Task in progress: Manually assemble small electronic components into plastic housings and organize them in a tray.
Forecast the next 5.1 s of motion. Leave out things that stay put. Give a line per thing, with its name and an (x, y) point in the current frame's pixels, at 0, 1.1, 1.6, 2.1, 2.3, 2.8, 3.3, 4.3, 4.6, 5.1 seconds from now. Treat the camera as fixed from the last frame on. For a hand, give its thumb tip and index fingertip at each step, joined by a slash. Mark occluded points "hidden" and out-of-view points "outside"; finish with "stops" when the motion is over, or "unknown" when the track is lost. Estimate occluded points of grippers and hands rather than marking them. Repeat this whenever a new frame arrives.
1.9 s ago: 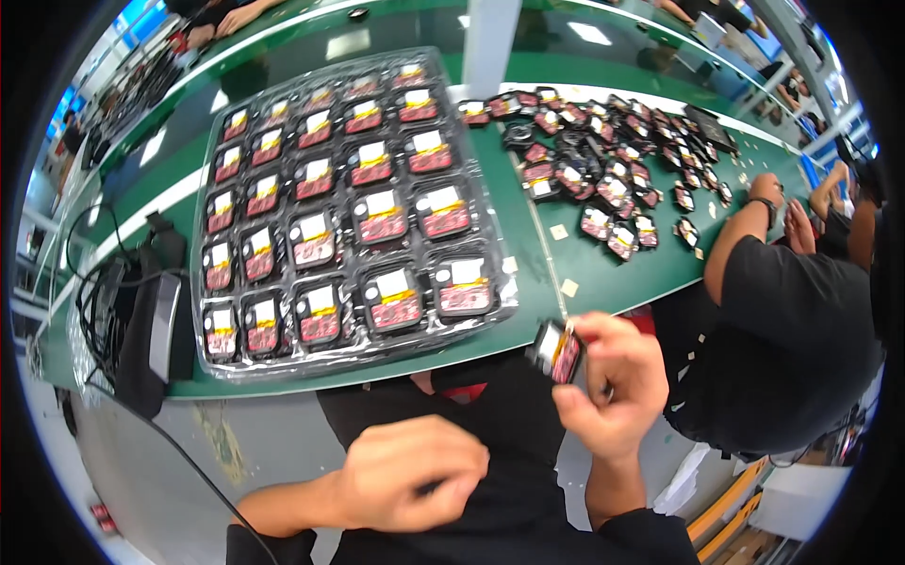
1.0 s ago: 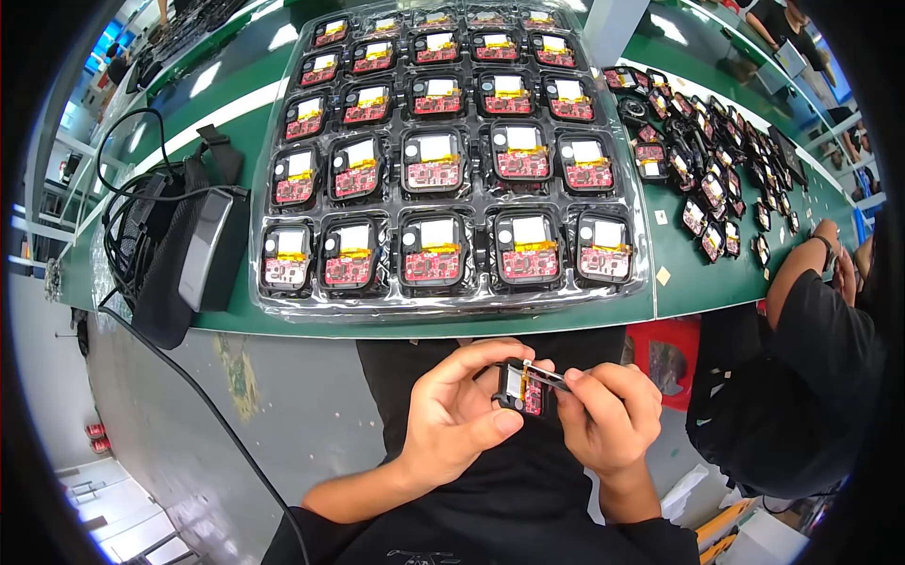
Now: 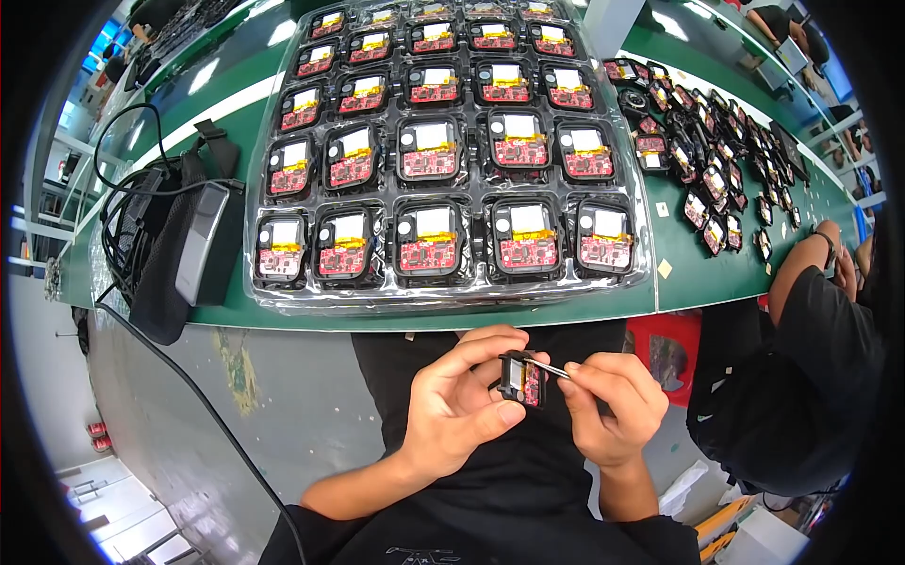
black housing with red circuit board: (523, 380) (552, 371) (508, 439) (331, 54) outside (382, 20) (378, 11) stops
black housing with red circuit board: (713, 236) (713, 236) (713, 236) (701, 253) (699, 252) (700, 254) (701, 265) (533, 380) stops
left hand: (518, 413)/(517, 339) (552, 406)/(544, 337) (501, 483)/(507, 386) (283, 38)/(339, 0) outside (382, 10)/(381, 1) (517, 152)/(583, 114) (534, 424)/(520, 343) (539, 425)/(529, 347) (537, 425)/(529, 346)
right hand: (560, 377)/(573, 368) (568, 377)/(580, 365) (630, 350)/(645, 343) (688, 251)/(709, 249) (687, 250)/(707, 248) (691, 254)/(704, 249) (677, 282)/(717, 267) (566, 375)/(584, 365) stops

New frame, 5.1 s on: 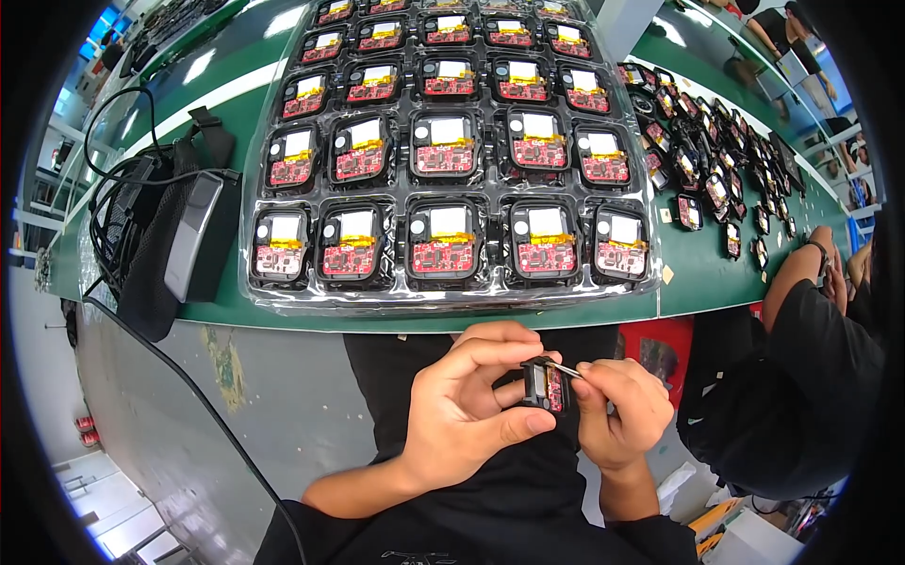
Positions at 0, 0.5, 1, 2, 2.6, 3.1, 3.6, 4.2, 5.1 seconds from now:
black housing with red circuit board: (546, 386) (545, 386) (553, 380) (541, 382) (542, 382) (550, 378) (527, 420) outside outside
black housing with red circuit board: (687, 210) (687, 210) (687, 210) (687, 210) (687, 210) (687, 210) (687, 210) (674, 221) (674, 223)
metal tweezers: (568, 370) (569, 372) (571, 369) (564, 370) (565, 370) (566, 370) (620, 377) (681, 238) (683, 236)
left hand: (543, 430)/(536, 350) (546, 424)/(539, 348) (551, 417)/(543, 345) (540, 421)/(533, 341) (544, 420)/(535, 343) (550, 415)/(540, 341) (505, 474)/(518, 368) outside (435, 2)/outside
right hand: (567, 375)/(583, 368) (569, 375)/(584, 368) (569, 373)/(584, 365) (564, 373)/(580, 364) (565, 375)/(580, 365) (567, 373)/(582, 363) (618, 369)/(635, 364) (659, 231)/(684, 225) (662, 232)/(686, 228)

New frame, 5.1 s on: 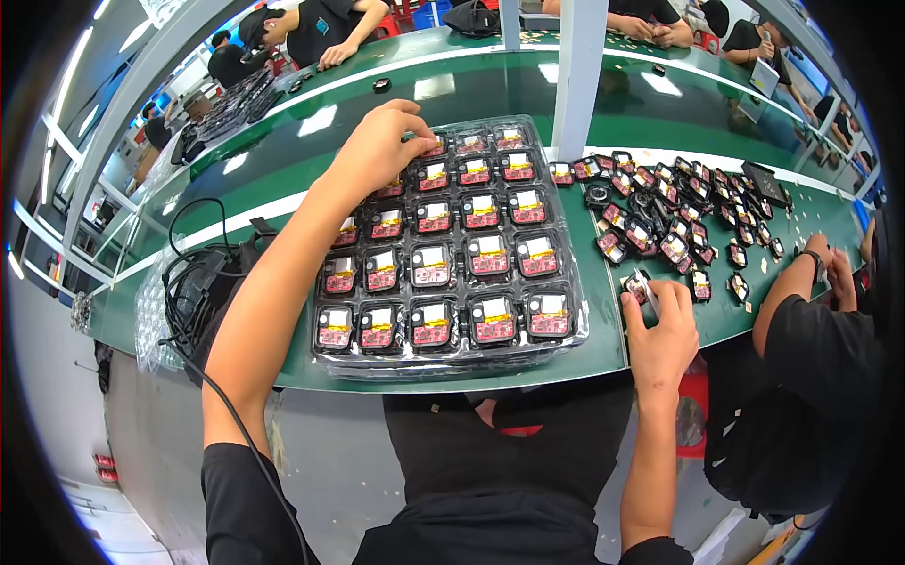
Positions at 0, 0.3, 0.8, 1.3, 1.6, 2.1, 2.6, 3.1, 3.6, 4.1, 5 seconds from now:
black housing with red circuit board: (638, 287) (642, 300) (553, 442) (518, 421) (519, 417) (520, 421) (519, 427) (521, 427) (524, 427) (442, 406) (473, 141)
black housing with red circuit board: (612, 246) (612, 246) (612, 246) (612, 246) (612, 246) (612, 246) (612, 246) (612, 246) (612, 246) (612, 246) (612, 278)
metal tweezers: (651, 295) (656, 332) (607, 458) (563, 439) (555, 419) (557, 424) (549, 424) (554, 425) (551, 422) (650, 308) (625, 294)
left hand: (429, 144)/(427, 138) (472, 211)/(493, 185) (534, 510)/(522, 447) (518, 458)/(529, 396) (524, 453)/(526, 392) (524, 456)/(522, 396) (523, 457)/(523, 401) (526, 455)/(526, 401) (527, 454)/(524, 400) (445, 475)/(434, 363) (474, 139)/(478, 122)
right hand: (631, 297)/(652, 288) (636, 322)/(661, 295) (558, 485)/(594, 415) (550, 455)/(554, 430) (563, 427)/(563, 410) (562, 427)/(564, 415) (556, 431)/(557, 417) (564, 428)/(564, 417) (557, 429)/(557, 415) (645, 314)/(652, 298) (607, 290)/(626, 284)

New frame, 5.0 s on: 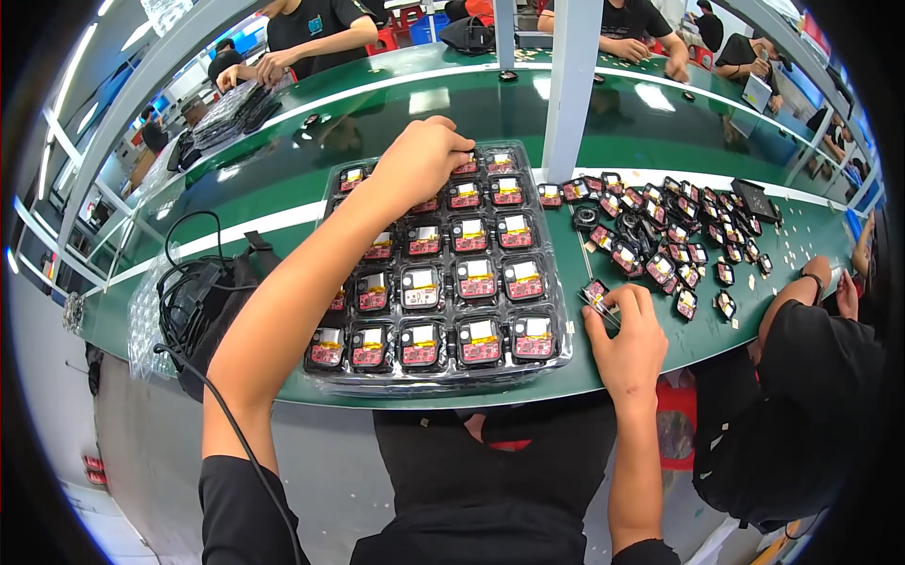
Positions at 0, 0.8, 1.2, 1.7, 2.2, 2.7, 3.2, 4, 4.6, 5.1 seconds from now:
black housing with red circuit board: (598, 298) (530, 439) (501, 452) (502, 436) (500, 436) (506, 436) (510, 438) (513, 441) (506, 473) (482, 252)
metal tweezers: (611, 314) (577, 479) (554, 488) (536, 435) (536, 437) (536, 434) (537, 436) (538, 440) (595, 414) (690, 323)
left hand: (465, 160)/(469, 144) (497, 445)/(531, 405) (476, 441)/(533, 425) (491, 463)/(502, 406) (496, 464)/(506, 410) (507, 461)/(509, 413) (515, 466)/(510, 417) (514, 466)/(513, 411) (497, 517)/(504, 451) (483, 241)/(489, 191)
right hand: (593, 309)/(612, 304) (531, 470)/(573, 432) (526, 470)/(542, 430) (542, 444)/(548, 425) (543, 445)/(547, 428) (541, 440)/(546, 426) (543, 442)/(548, 429) (542, 444)/(547, 429) (593, 416)/(599, 398) (673, 315)/(693, 313)

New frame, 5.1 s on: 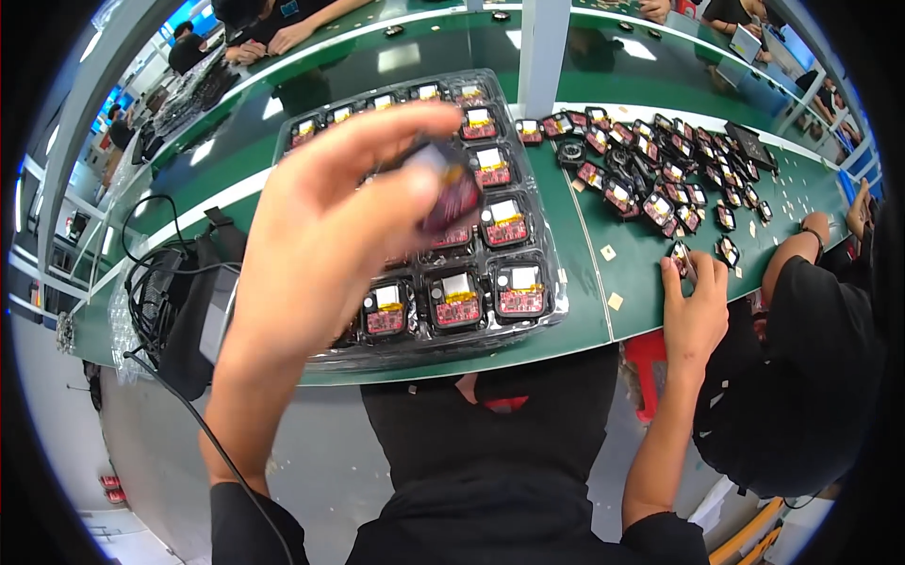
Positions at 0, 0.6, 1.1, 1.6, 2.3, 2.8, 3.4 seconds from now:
black housing with red circuit board: (441, 191) (469, 90) stops
black housing with red circuit board: (682, 261) (682, 259) (692, 263) (704, 256) (686, 248) (681, 257) (673, 259)
clear plastic tray: (130, 322) (130, 322) (130, 322) (130, 322) (124, 320) (46, 242) (389, 211)
left hand: (436, 173)/(445, 116) (473, 83)/(465, 73) (511, 133)/(512, 93) (226, 420)/(242, 416) (126, 337)/(122, 333) (48, 322)/(42, 319) (249, 292)/(257, 279)
right hand: (671, 260)/(692, 258) (671, 263)/(693, 256) (684, 264)/(699, 258) (699, 257)/(710, 251) (687, 255)/(695, 242) (681, 264)/(689, 250) (670, 266)/(681, 252)

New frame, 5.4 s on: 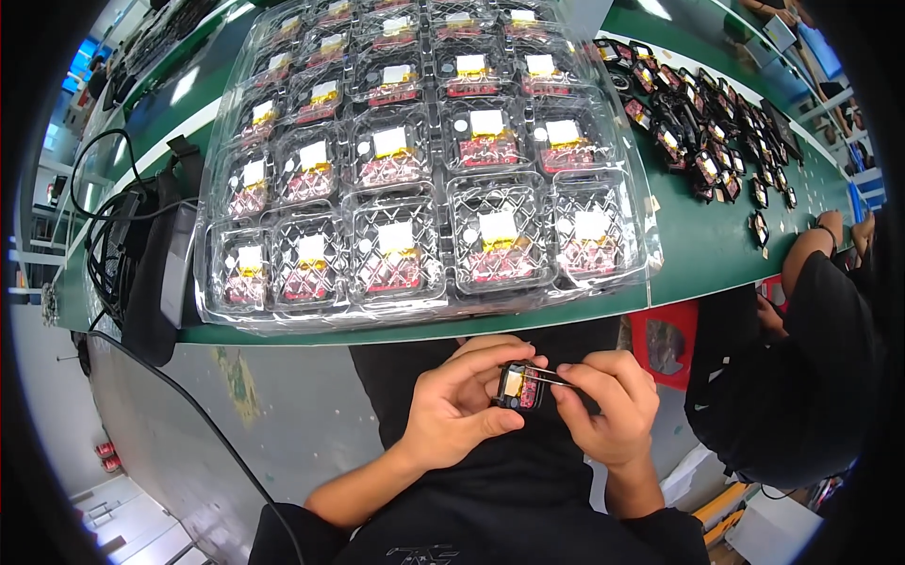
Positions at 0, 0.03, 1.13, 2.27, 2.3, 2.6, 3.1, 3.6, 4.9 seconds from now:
black housing with red circuit board: (520, 386) (520, 386) (521, 385) (509, 386) (508, 386) (503, 381) (509, 379) (476, 461) (231, 267)
left hand: (522, 427)/(528, 346) (523, 427)/(528, 347) (531, 418)/(529, 350) (514, 412)/(515, 348) (514, 413)/(516, 348) (508, 405)/(507, 347) (514, 401)/(512, 344) (471, 512)/(486, 424) (393, 541)/(400, 543)
right hand: (555, 385)/(568, 372) (555, 386)/(567, 372) (554, 385)/(561, 372) (546, 388)/(556, 376) (545, 390)/(555, 376) (545, 383)/(550, 374) (545, 381)/(551, 373) (614, 350)/(627, 342) (648, 276)/(676, 255)

